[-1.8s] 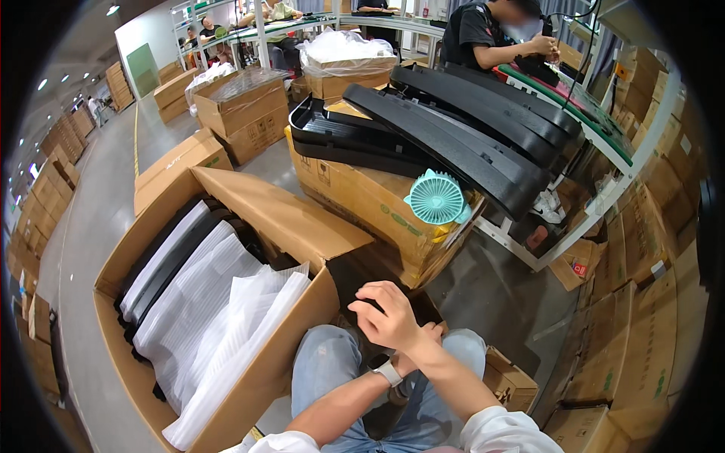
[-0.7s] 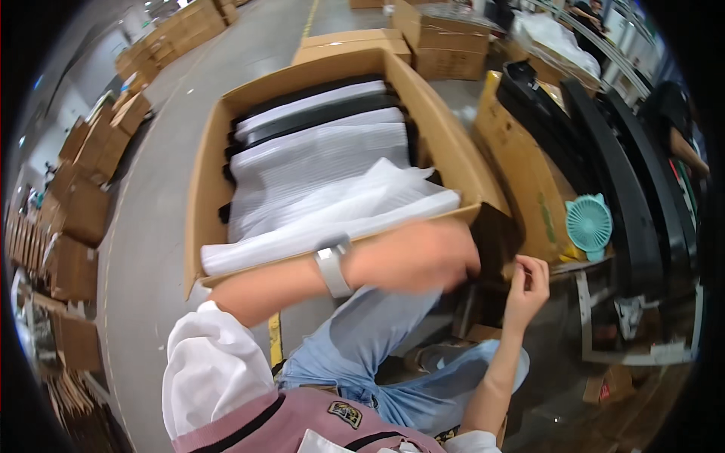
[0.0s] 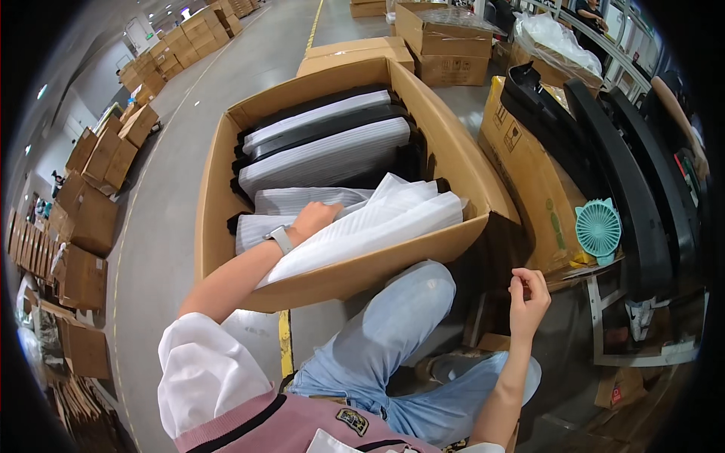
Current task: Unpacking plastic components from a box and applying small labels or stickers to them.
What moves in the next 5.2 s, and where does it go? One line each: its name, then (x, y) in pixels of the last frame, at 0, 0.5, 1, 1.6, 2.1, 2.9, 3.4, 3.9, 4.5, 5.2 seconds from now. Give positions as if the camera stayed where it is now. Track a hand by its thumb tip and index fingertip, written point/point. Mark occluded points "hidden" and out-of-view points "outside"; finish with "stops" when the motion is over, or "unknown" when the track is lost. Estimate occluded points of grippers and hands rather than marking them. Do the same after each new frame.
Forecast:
curved black plastic panel: hidden hidden hidden (348, 125) outside (416, 416) (427, 420) (424, 415) (399, 406) (399, 406)
small dark gray sticker: hidden hidden hidden hidden hidden hidden hidden hidden (472, 409) (438, 368)
white foam sheet: (304, 204) (322, 195) (305, 224) stops
left hand: (340, 221)/(338, 213) (340, 171)/(334, 174) (327, 189)/(323, 181) (300, 134)/(297, 133) outside (417, 389)/(420, 386) (429, 393)/(426, 388) (433, 391)/(431, 381) (462, 425)/(466, 414) (433, 371)/(432, 371)
right hand: (518, 278)/(517, 274) (504, 277)/(503, 273) (506, 280)/(505, 275) (509, 284)/(507, 280) (518, 290)/(517, 284) (443, 403)/(459, 403) (420, 402)/(419, 401) (481, 417)/(480, 416) (484, 407)/(484, 397) (445, 371)/(442, 359)

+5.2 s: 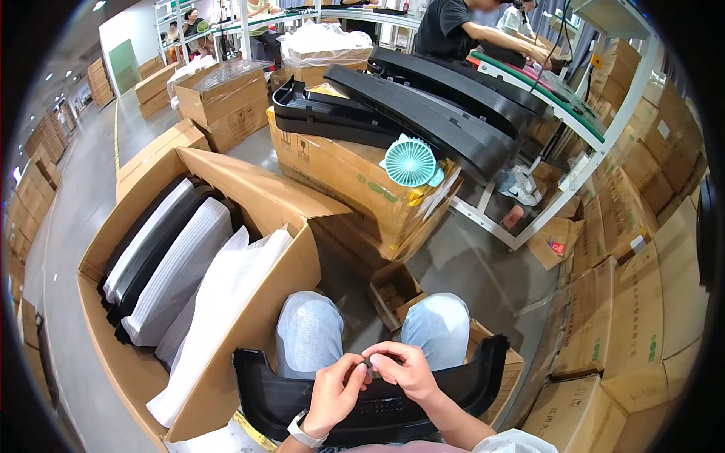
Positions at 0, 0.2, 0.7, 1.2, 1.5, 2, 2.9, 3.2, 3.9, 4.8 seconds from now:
small dark gray sticker: (368, 362) (367, 362) (372, 356) (368, 355) (366, 371) (366, 364) (386, 372) (385, 372) (386, 368) (403, 378)
left hand: (366, 368)/(367, 368) (362, 365)/(364, 364) (376, 367)/(371, 366) (366, 370)/(363, 370) (367, 380)/(364, 380) (371, 377)/(366, 378) (384, 384)/(381, 379) (380, 382)/(378, 380) (379, 377)/(378, 375) (351, 389)/(349, 386)
right hand: (375, 359)/(364, 354) (373, 360)/(365, 355) (377, 363)/(374, 352) (378, 374)/(373, 362) (376, 384)/(372, 371) (377, 380)/(374, 368) (388, 365)/(382, 360) (389, 367)/(383, 361) (389, 366)/(384, 360) (415, 383)/(412, 378)

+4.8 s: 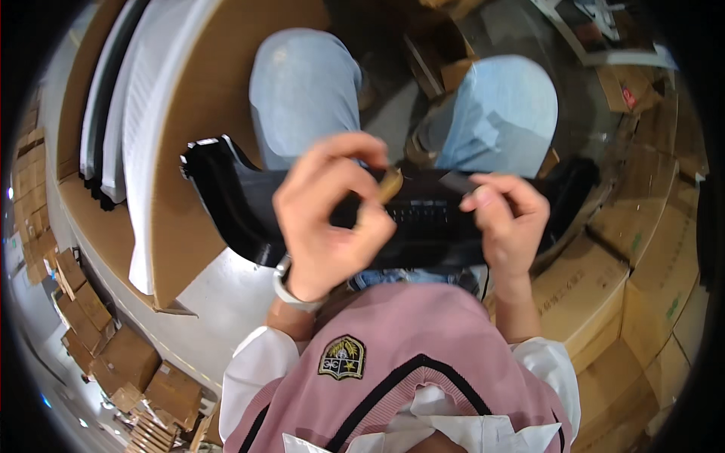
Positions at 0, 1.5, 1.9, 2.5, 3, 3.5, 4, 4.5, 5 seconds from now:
curved black plastic panel: (113, 96) (113, 96) (113, 96) (113, 96) (116, 74) (128, 82) (73, 102) (388, 187) (407, 230)
small dark gray sticker: (458, 182) (447, 223) (448, 224) hidden hidden hidden hidden hidden hidden
yellow backing paper: (390, 185) (358, 229) hidden hidden hidden hidden hidden hidden hidden
left hand: (368, 196)/(365, 191) (339, 229)/(342, 227) (351, 233)/(340, 235) (271, 153)/(276, 161) (120, 98)/(106, 116) (133, 100)/(116, 103) (69, 179)/(53, 197) (326, 284)/(319, 301) (370, 275)/(372, 276)
right hand: (473, 192)/(469, 183) (446, 241)/(448, 236) (513, 224)/(504, 225) (481, 192)/(481, 195) (438, 191)/(442, 194) (390, 195)/(396, 191) (427, 213)/(431, 212) (421, 440)/(420, 441) (490, 288)/(479, 270)

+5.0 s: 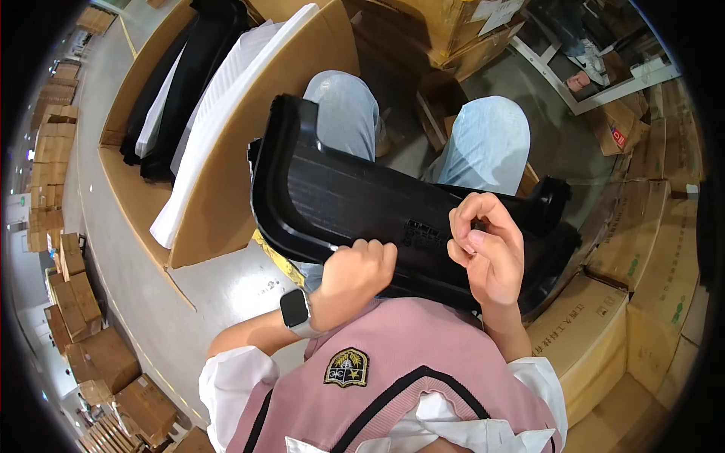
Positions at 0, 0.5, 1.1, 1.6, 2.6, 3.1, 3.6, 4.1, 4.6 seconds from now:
small dark gray sticker: hidden (471, 207) (427, 206) (425, 205) (407, 205) (467, 232) (451, 246) (448, 248) (451, 253)
left hand: (372, 265)/(374, 263) (422, 272)/(402, 256) (435, 217)/(426, 208) (427, 229)/(424, 221) (407, 224)/(400, 219) (320, 203)/(319, 199) (329, 200)/(328, 196) (329, 201)/(330, 197) (325, 201)/(324, 196)
right hand: (474, 235)/(463, 217) (501, 184)/(470, 157) (440, 212)/(435, 192) (439, 202)/(430, 194) (423, 208)/(421, 194) (473, 254)/(478, 248) (453, 266)/(459, 265) (449, 266)/(455, 267) (462, 309)/(470, 290)

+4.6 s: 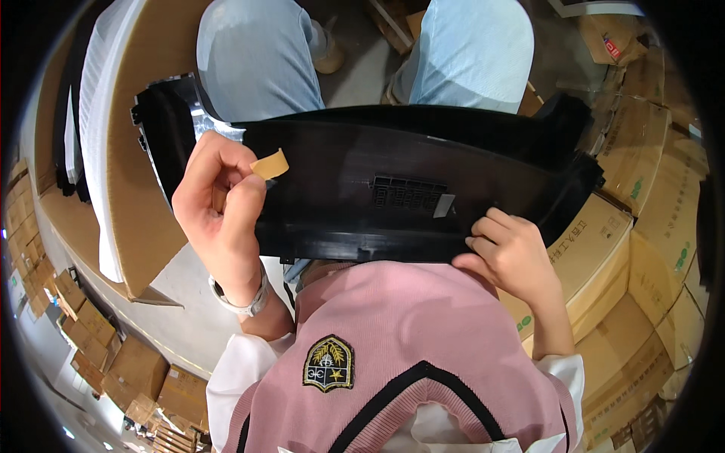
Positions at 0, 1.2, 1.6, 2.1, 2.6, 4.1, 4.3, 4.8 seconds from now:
curved black plastic panel: (397, 118) (406, 167) (404, 160) (521, 27) hidden hidden hidden hidden
curved black plastic panel: (379, 193) (398, 193) (403, 182) (522, 31) hidden hidden hidden hidden
left hand: (251, 180)/(247, 172) (321, 210)/(289, 233) (326, 250)/(329, 244) (362, 217)/(350, 219) outside/(490, 17) (447, 30)/(435, 38) (446, 27)/(434, 35) (447, 3)/(417, 12)
right hand: (464, 261)/(473, 237) (485, 150)/(483, 117) (485, 173)/(476, 131) (596, 143)/(594, 102) unknown

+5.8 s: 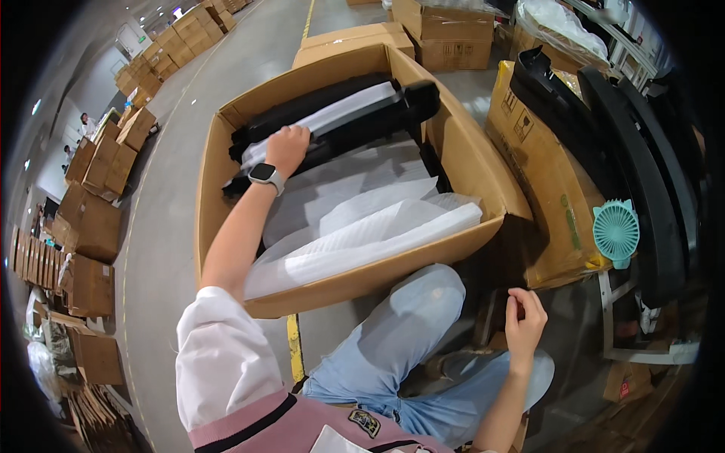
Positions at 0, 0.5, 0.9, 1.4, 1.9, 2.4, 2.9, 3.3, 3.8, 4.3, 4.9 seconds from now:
curved black plastic panel: (334, 138) (404, 249) (412, 395) (405, 404) (417, 410) (404, 409) stops
small dark gray sticker: hidden hidden hidden hidden (496, 418) (536, 447) (456, 413) (456, 412) (444, 413) (437, 424) (431, 422)
left hand: (301, 136)/(297, 135) (315, 208)/(275, 201) (395, 368)/(379, 356) (389, 381)/(378, 368) (413, 384)/(406, 371) (454, 442)/(447, 440) (450, 420)/(448, 419) (450, 414)/(444, 415) (431, 412)/(427, 412) (380, 356)/(375, 360) (384, 355)/(380, 359)
right hand: (515, 297)/(515, 293) (567, 351)/(569, 345) (501, 407)/(502, 407) (472, 389)/(476, 389) (504, 421)/(503, 417) outside/(537, 436) (466, 411)/(471, 408) (457, 408)/(467, 404) (450, 415)/(448, 406) (432, 433)/(439, 434) (425, 431)/(431, 432)

